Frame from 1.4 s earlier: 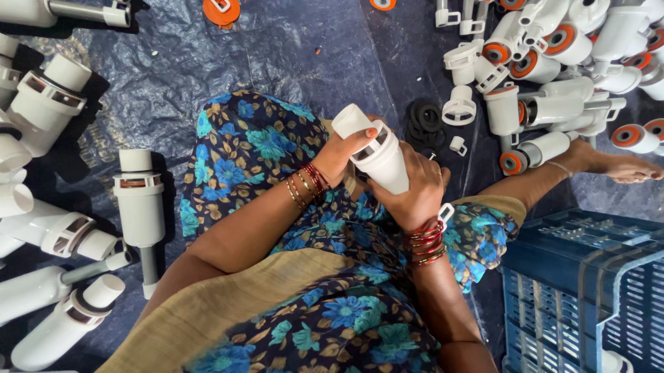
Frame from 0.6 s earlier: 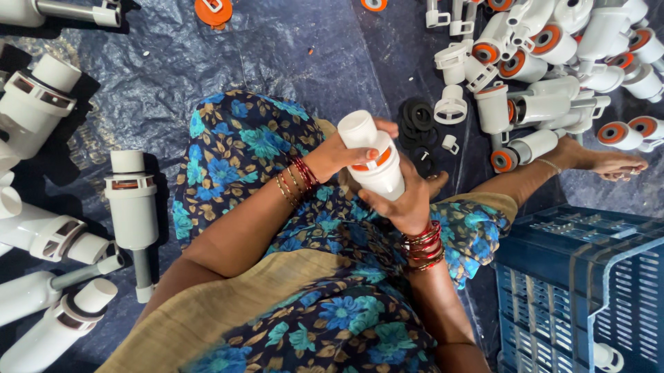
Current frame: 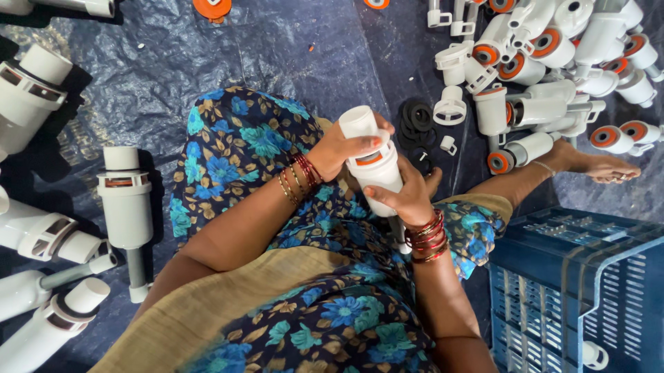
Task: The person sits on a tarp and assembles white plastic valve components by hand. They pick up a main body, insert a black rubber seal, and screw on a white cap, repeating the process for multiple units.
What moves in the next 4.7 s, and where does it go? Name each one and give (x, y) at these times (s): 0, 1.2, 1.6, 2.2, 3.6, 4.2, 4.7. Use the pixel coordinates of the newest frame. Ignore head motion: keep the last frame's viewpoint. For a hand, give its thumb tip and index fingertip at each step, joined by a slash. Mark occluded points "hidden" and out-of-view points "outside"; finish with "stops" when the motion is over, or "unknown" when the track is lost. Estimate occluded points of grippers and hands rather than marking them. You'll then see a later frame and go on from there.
white valve with slotted cap: (372, 164) (368, 192) (377, 168) (381, 173) (384, 193) (382, 188) (386, 194)
left hand: (375, 142)/(382, 130) (370, 185)/(382, 170) (390, 163)/(392, 139) (387, 163)/(389, 144) (391, 195)/(398, 167) (395, 192)/(396, 169) (398, 205)/(400, 179)
right hand: (362, 189)/(381, 152) (346, 209)/(364, 163) (361, 198)/(388, 153) (369, 211)/(386, 160) (384, 241)/(368, 180) (366, 220)/(386, 168) (371, 229)/(386, 170)

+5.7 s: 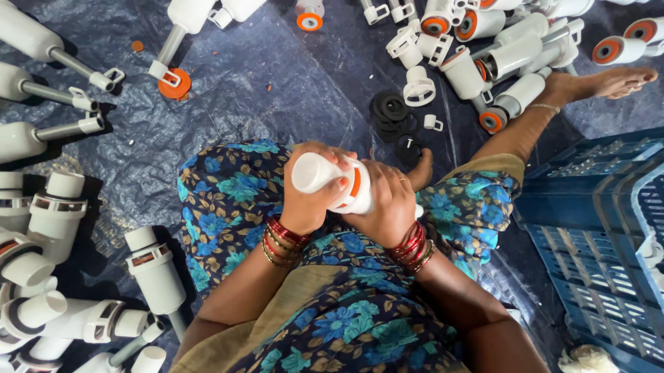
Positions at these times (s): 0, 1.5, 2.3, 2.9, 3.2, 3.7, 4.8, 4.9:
white valve with slotted cap: (342, 184) (354, 155) (368, 156) (365, 155) (362, 164) (354, 164) hidden hidden
black rubber seal ring: hidden hidden (414, 133) (365, 158) (360, 167) (349, 168) hidden hidden
left hand: (346, 179)/(332, 159) (382, 157)/(364, 138) (379, 171)/(374, 136) (358, 165)/(357, 127) (347, 176)/(356, 141) (357, 189)/(346, 141) (166, 73)/(112, 37) (177, 84)/(141, 63)
right hand: (342, 205)/(366, 161) (372, 171)/(383, 148) (428, 147)/(439, 130) (373, 165)/(376, 132) (368, 179)/(373, 142) (365, 180)/(369, 142) (375, 166)/(380, 156) (371, 168)/(376, 160)

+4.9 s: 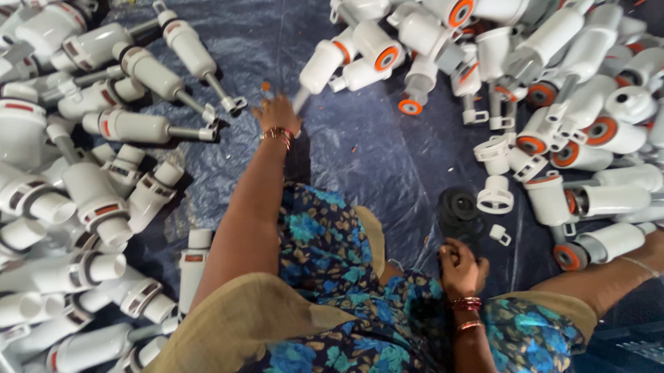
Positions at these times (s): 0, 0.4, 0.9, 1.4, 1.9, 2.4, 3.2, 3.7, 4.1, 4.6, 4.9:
white valve body with grey stem and orange disc: (322, 65) (348, 90) (430, 235) (416, 235) (417, 195) (416, 181) (422, 194) stops
white slotted screw cap: (495, 196) (495, 196) (495, 196) (495, 196) (495, 196) (511, 198) (413, 243) stops
left hand: (300, 123)/(281, 100) (311, 152)/(313, 140) (404, 244)/(416, 227) (402, 244)/(411, 222) (402, 232)/(408, 213) (405, 219)/(403, 201) (420, 243)/(422, 228) (417, 245)/(416, 224) stops
right hand: (441, 250)/(447, 244) (442, 243)/(447, 235) (474, 312)/(564, 260) (427, 281)/(454, 258) (442, 247)/(472, 226) (529, 202)/(545, 206) (439, 252)/(437, 239) (437, 254)/(432, 239) stops

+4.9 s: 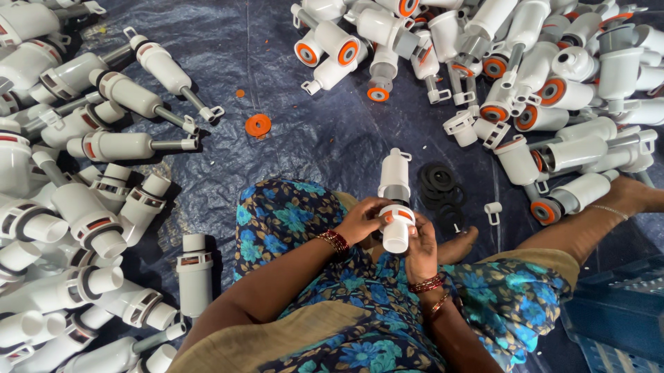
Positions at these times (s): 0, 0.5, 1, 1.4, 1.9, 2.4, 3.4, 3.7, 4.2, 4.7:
white valve body with grey stem and orange disc: (394, 178) (392, 178) (389, 182) (387, 182) (390, 181) (393, 179) (378, 184) (378, 187) (384, 185) (389, 184)
white slotted screw cap: (396, 227) (391, 229) (377, 238) (376, 240) (380, 234) (393, 226) (372, 242) (374, 242) (378, 240) (383, 244)
left hand: (392, 221)/(392, 203) (390, 222)/(394, 207) (384, 229)/(385, 216) (383, 233)/(384, 219) (382, 228)/(380, 212) (387, 219)/(383, 209) (379, 237)/(379, 220) (384, 238)/(383, 226) (382, 233)/(383, 218) (381, 233)/(389, 223)
right hand: (411, 226)/(410, 214) (401, 230)/(408, 216) (388, 236)/(394, 223) (385, 237)/(390, 225) (393, 235)/(396, 223) (406, 228)/(407, 219) (384, 236)/(390, 226) (383, 239)/(390, 226) (389, 240)/(395, 227) (387, 240)/(395, 228)

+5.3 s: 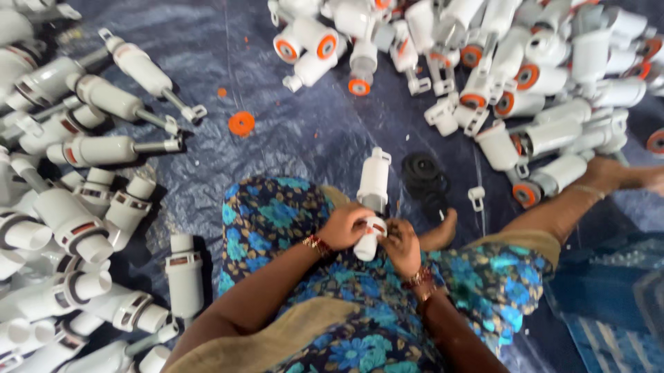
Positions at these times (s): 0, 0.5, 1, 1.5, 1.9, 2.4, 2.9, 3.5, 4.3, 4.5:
white valve body with grey stem and orange disc: (373, 180) (372, 180) (370, 179) (376, 176) (378, 179) (393, 219) (383, 217) (371, 222) (376, 240) (374, 247)
white slotted screw cap: (369, 237) (367, 239) (365, 233) (375, 224) (377, 225) (351, 198) (345, 195) (343, 198) (349, 212) (345, 216)
left hand: (368, 229)/(373, 215) (367, 233)/(376, 217) (372, 226)/(371, 207) (376, 244)/(372, 201) (380, 251)/(376, 203) (323, 178)/(358, 185) (354, 197)/(356, 183) (354, 195)/(358, 188) (363, 217)/(367, 203) (363, 227)/(366, 208)
right hand: (378, 237)/(385, 223) (373, 237)/(381, 223) (378, 229)/(385, 217) (389, 224)/(393, 212) (387, 225)/(390, 214) (399, 239)/(413, 200) (385, 237)/(402, 206) (366, 236)/(385, 204) (366, 252)/(388, 215) (364, 257)/(386, 219)

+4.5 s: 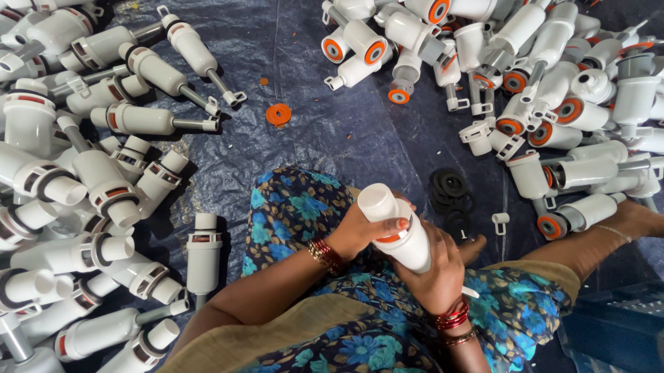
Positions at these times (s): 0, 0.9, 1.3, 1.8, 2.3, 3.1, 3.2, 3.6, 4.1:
white valve body with grey stem and orange disc: (410, 247) (410, 257) (413, 266) (417, 260) (411, 259) (419, 249) (420, 254) (422, 262) (425, 262)
white slotted screw cap: (384, 212) (382, 226) (389, 232) (394, 224) (385, 226) (382, 223) (384, 227) (387, 233) (395, 235)
left hand: (406, 225)/(407, 207) (401, 227)/(391, 211) (407, 241)/(403, 219) (402, 231)/(391, 197) (408, 233)/(398, 209) (405, 226)/(395, 204) (406, 236)/(400, 210) (409, 245)/(405, 217) (413, 255)/(412, 212)
right hand: (395, 256)/(425, 221) (397, 267)/(425, 229) (387, 280)/(418, 233) (394, 265)/(432, 230) (391, 265)/(428, 230) (402, 263)/(431, 226) (400, 268)/(430, 228) (402, 273)/(430, 230) (405, 274)/(429, 231)

